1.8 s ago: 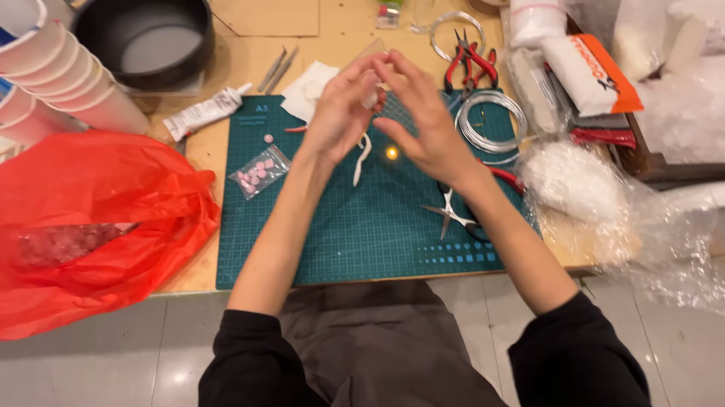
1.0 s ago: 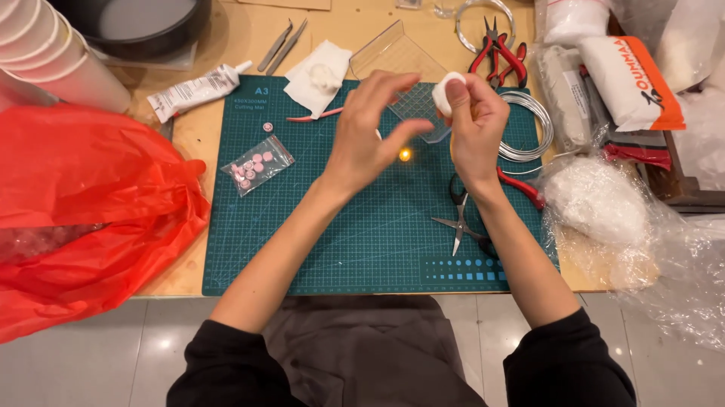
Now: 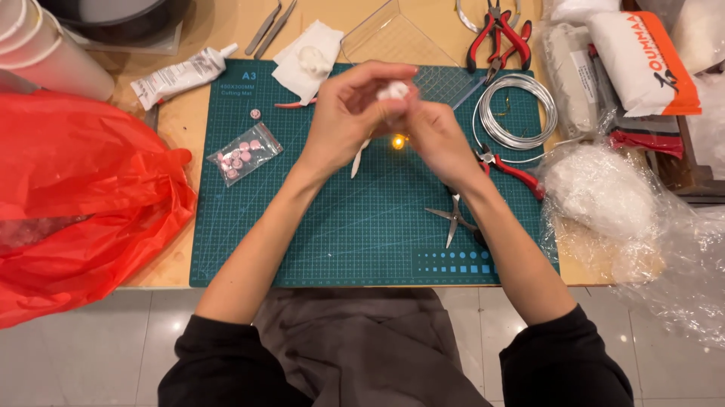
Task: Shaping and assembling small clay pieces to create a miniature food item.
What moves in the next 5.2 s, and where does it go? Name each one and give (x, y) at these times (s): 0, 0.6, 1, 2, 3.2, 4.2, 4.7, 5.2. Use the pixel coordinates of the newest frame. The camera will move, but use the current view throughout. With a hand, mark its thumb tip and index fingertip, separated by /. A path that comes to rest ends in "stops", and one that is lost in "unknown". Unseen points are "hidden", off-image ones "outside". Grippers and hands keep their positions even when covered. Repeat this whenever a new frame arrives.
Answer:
white clay lump: (394, 92) (409, 92) (413, 103) (403, 108) hidden (395, 102) (421, 100) (414, 104)
left hand: (403, 104)/(410, 74) (411, 107)/(424, 72) (409, 93)/(429, 71) (405, 118)/(412, 97) (405, 106)/(417, 85) (391, 97)/(400, 79) (425, 136)/(420, 69) (413, 108)/(413, 89)
right hand: (411, 94)/(376, 110) (418, 92)/(399, 113) (432, 86)/(395, 98) (421, 97)/(421, 139) (423, 94)/(386, 116) (422, 96)/(390, 78) (434, 93)/(406, 83) (434, 92)/(396, 100)

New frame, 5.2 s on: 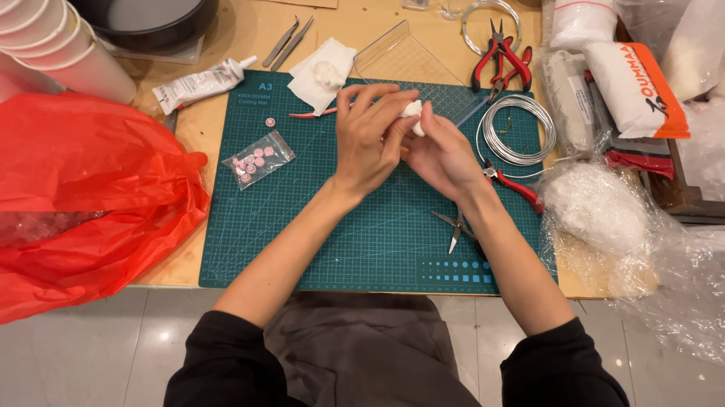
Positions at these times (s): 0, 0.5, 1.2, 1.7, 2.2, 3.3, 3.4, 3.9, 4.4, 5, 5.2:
white clay lump: (413, 114) (417, 110) (420, 104) (415, 109) (424, 103) (424, 110) (426, 111) (467, 84) (416, 107) (345, 77) (355, 80)
left hand: (412, 118)/(413, 100) (421, 134)/(420, 87) (412, 109)/(402, 62) (396, 111)/(400, 104) (406, 116)/(418, 91) (408, 126)/(413, 104) (406, 125)/(407, 114) (375, 88)/(384, 63) (406, 120)/(408, 85) (335, 66)/(351, 42) (346, 67)/(369, 48)
right hand: (433, 104)/(397, 110) (435, 102)/(408, 104) (432, 102)/(407, 98) (417, 107)/(404, 87) (426, 102)/(412, 102) (417, 113)/(407, 107) (416, 115)/(409, 110) (459, 88)/(454, 72) (418, 109)/(409, 101) (456, 86)/(436, 71) (467, 79)/(448, 63)

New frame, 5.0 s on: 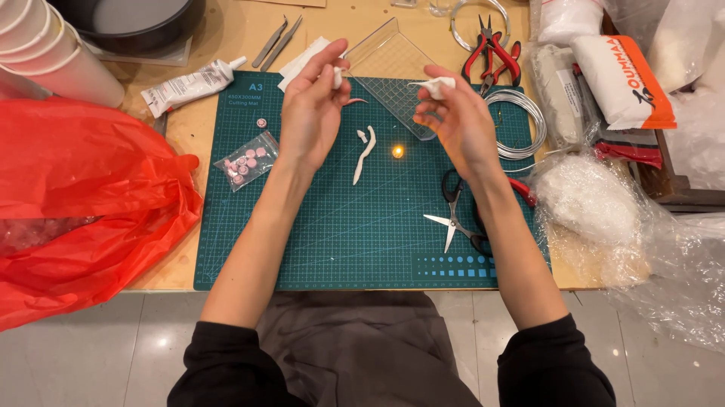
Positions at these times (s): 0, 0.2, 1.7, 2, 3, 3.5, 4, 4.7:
white clay lump: (338, 77) (348, 79) (374, 86) (394, 90) (398, 89) (397, 90) hidden hidden
left hand: (328, 66)/(343, 42) (338, 67)/(361, 48) (374, 85)/(380, 83) (387, 83)/(401, 80) (404, 93)/(398, 88) (404, 93)/(403, 72) (496, 149)/(495, 87) (466, 111)/(468, 36)
right hand: (448, 83)/(428, 69) (459, 76)/(440, 61) (385, 102)/(382, 68) (403, 91)/(397, 74) (422, 81)/(387, 98) (424, 83)/(391, 90) (485, 71)/(407, 60) (516, 53)/(419, 44)

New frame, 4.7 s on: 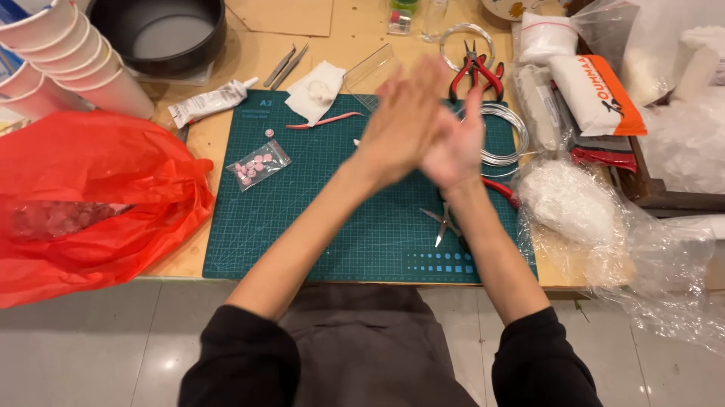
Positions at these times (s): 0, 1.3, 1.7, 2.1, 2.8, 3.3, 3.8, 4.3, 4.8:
white clay lump: hidden hidden hidden hidden hidden (432, 119) (413, 115) (404, 114) (397, 114)
left hand: (448, 128)/(445, 64) (488, 164)/(500, 101) (516, 180)/(522, 98) (526, 193)/(539, 101) (512, 155)/(512, 74) (432, 135)/(438, 106) (406, 110)/(412, 108) (392, 107)/(400, 105) (390, 108)/(391, 101)
right hand: (486, 78)/(405, 72) (481, 85)/(417, 69) (487, 99)/(429, 60) (450, 90)/(393, 86) (449, 98)/(396, 90) (453, 88)/(407, 91) (425, 112)/(403, 118) (407, 121)/(398, 116) (402, 121)/(399, 114)

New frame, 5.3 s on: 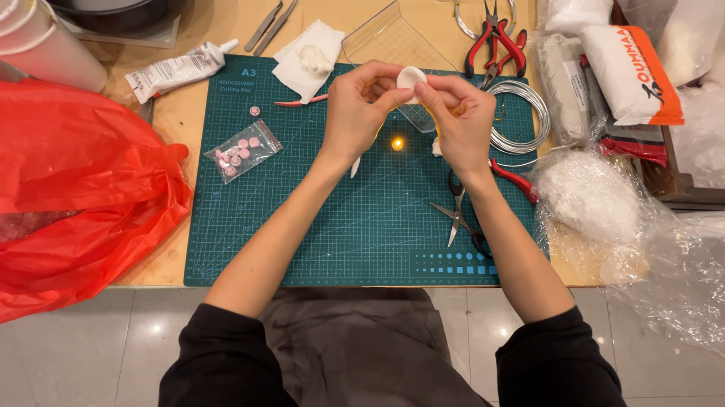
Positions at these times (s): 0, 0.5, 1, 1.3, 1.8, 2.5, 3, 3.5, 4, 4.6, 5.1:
white clay lump: (410, 81) (409, 87) (383, 71) (398, 64) (425, 77) (424, 83) (423, 89) (421, 91) (423, 81) (424, 85) (422, 88)
small glowing LED light: (398, 144) (398, 144) (403, 134) (432, 82) (433, 86) (439, 87) (437, 93) (435, 92) (438, 83) (435, 89) (430, 96)
left hand: (412, 91)/(408, 78) (409, 88)/(408, 77) (382, 73)/(379, 61) (394, 70)/(397, 53) (414, 89)/(418, 67) (412, 86)/(418, 61) (413, 92)/(423, 73) (413, 90)/(421, 75) (409, 82)/(418, 66) (415, 89)/(420, 72) (419, 92)/(426, 72)
right hand: (420, 88)/(418, 79) (423, 87)/(417, 68) (399, 143)/(402, 135) (444, 91)/(430, 76) (434, 91)/(424, 80) (430, 96)/(426, 82) (430, 98)/(428, 86) (429, 98)/(427, 86) (431, 94)/(432, 83) (429, 97)/(424, 92) (427, 99)/(424, 93)

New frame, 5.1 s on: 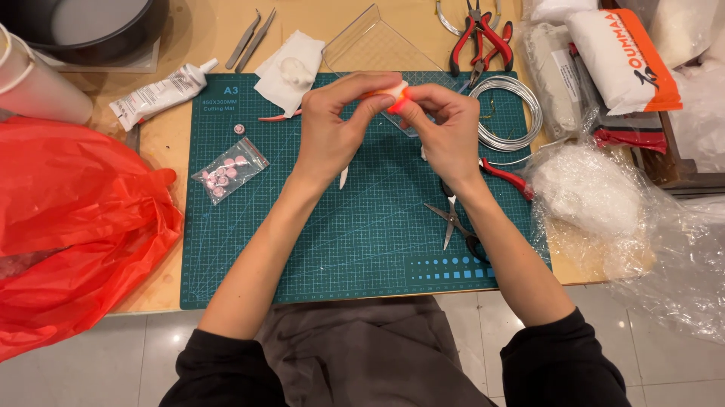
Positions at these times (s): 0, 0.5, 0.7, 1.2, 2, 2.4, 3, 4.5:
white clay lump: (392, 92) (395, 98) (394, 102) (398, 96) (390, 104) (389, 107) (392, 110) (396, 108)
small glowing LED light: (399, 99) (398, 105) (397, 108) (399, 104) (389, 108) (390, 110) (391, 112) (396, 109)
left hand: (387, 97)/(392, 77) (384, 100)/(394, 82) (383, 100)/(389, 88) (389, 104)/(389, 86) (379, 96)/(383, 92) (377, 103)/(384, 95) (370, 93)/(384, 101) (386, 99)/(391, 92)
right hand: (399, 102)/(397, 96) (401, 106)/(392, 100) (399, 110)/(390, 103) (414, 101)/(394, 99) (397, 114)/(389, 104) (397, 114)/(388, 106) (401, 117)/(392, 109) (404, 117)/(393, 108)

